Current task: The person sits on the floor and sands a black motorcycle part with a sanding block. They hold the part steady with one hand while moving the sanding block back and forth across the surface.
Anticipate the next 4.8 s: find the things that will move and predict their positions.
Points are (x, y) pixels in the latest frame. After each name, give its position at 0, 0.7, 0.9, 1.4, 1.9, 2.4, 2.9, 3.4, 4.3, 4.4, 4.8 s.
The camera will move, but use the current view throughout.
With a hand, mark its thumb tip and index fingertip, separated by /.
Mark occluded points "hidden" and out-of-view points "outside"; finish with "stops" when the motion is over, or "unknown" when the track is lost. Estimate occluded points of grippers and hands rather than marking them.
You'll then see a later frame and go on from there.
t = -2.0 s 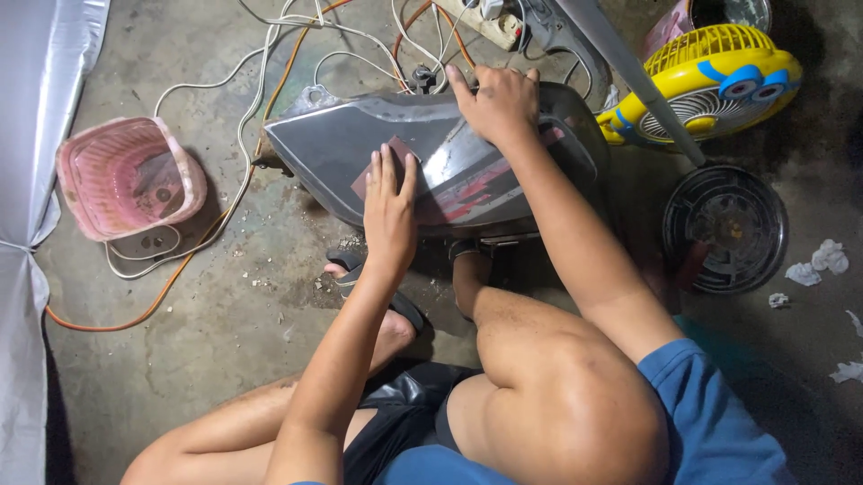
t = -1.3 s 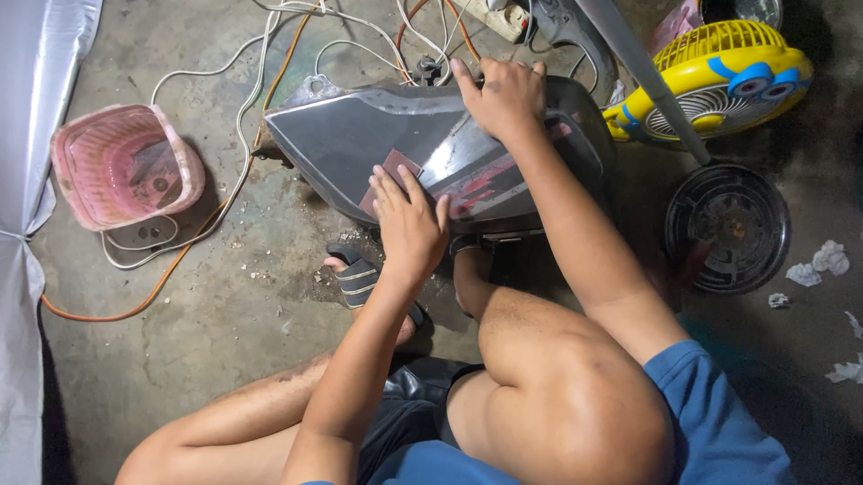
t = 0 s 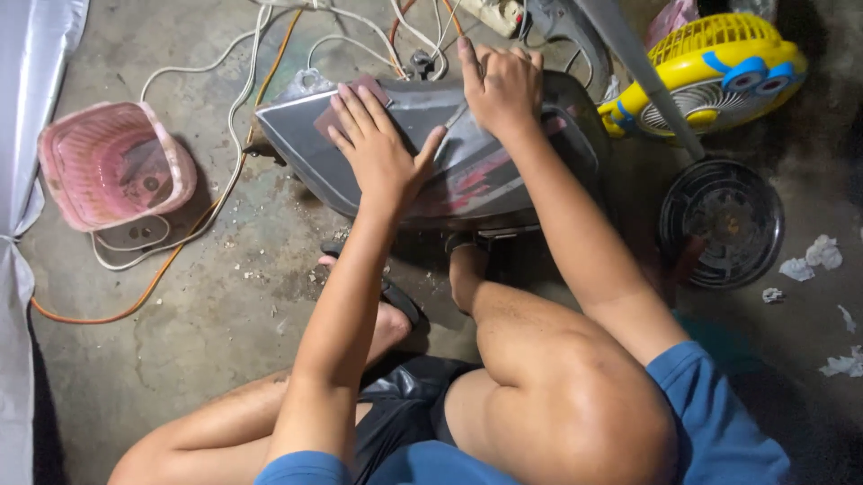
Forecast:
reddish-brown sandpaper pad: (351, 110) (415, 132) (424, 142) (437, 179) (413, 167) (356, 135) (323, 132) (329, 141) (304, 130) (323, 135) (310, 130)
left hand: (451, 134)/(368, 94) (499, 181)/(431, 118) (506, 190)/(434, 127) (508, 228)/(442, 161) (485, 209)/(425, 151) (441, 175)/(379, 124) (392, 160)/(338, 120) (407, 170)/(349, 126) (383, 150)/(319, 112) (400, 156)/(334, 120) (383, 155)/(323, 116)
right hand: (461, 43)/(477, 71) (474, 36)/(476, 55) (474, 35)/(475, 45) (472, 37)/(474, 61) (468, 37)/(480, 60) (471, 34)/(479, 53) (473, 33)/(478, 58) stops

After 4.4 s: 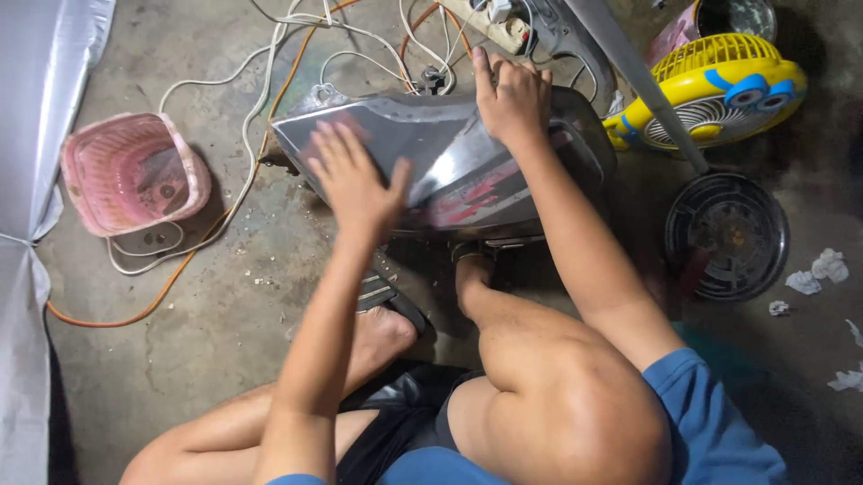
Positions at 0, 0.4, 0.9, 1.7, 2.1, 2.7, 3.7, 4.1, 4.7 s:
reddish-brown sandpaper pad: (334, 143) (322, 138) (331, 135) (433, 174) (390, 154) (424, 184) (405, 171) (427, 179) (358, 141)
left hand: (408, 165)/(345, 128) (392, 164)/(336, 124) (407, 168)/(349, 125) (485, 217)/(439, 155) (462, 198)/(402, 140) (476, 227)/(432, 166) (463, 212)/(422, 157) (476, 221)/(432, 162) (429, 182)/(375, 133)

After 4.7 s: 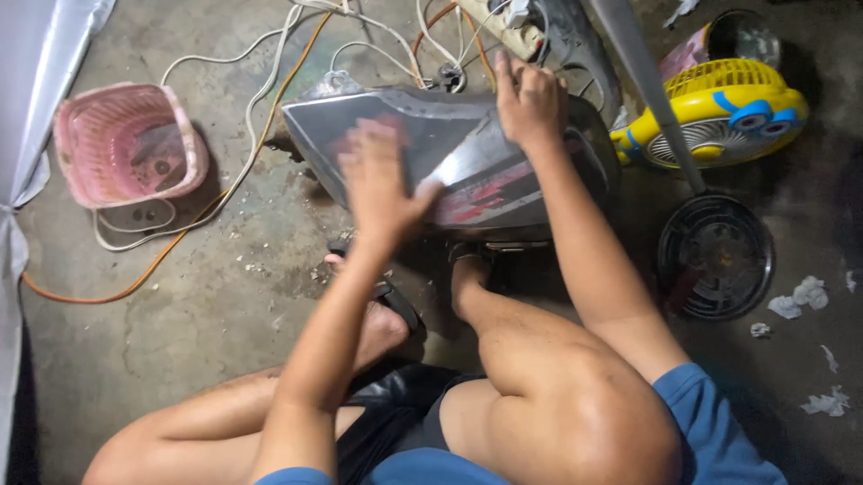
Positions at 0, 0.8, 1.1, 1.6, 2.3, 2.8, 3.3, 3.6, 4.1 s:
reddish-brown sandpaper pad: (371, 137) (402, 198) (330, 143) (339, 131) (389, 162) (364, 144) (337, 125) (378, 154) (389, 177)
left hand: (439, 186)/(389, 131) (471, 230)/(404, 182) (408, 175)/(341, 134) (418, 165)/(350, 121) (457, 203)/(399, 151) (434, 176)/(377, 132) (407, 151)/(351, 109) (435, 193)/(391, 142) (446, 213)/(401, 165)

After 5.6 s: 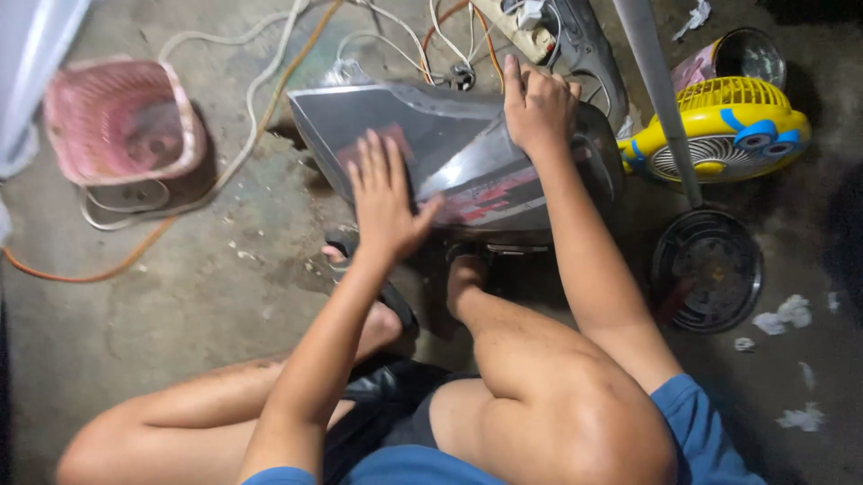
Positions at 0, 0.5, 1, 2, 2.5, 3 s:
reddish-brown sandpaper pad: (374, 152) (333, 120) (328, 105) (327, 105) (371, 122) (381, 116)
left hand: (444, 197)/(390, 142) (412, 158)/(348, 109) (406, 142)/(343, 92) (397, 146)/(343, 93) (438, 171)/(389, 114) (444, 172)/(400, 111)

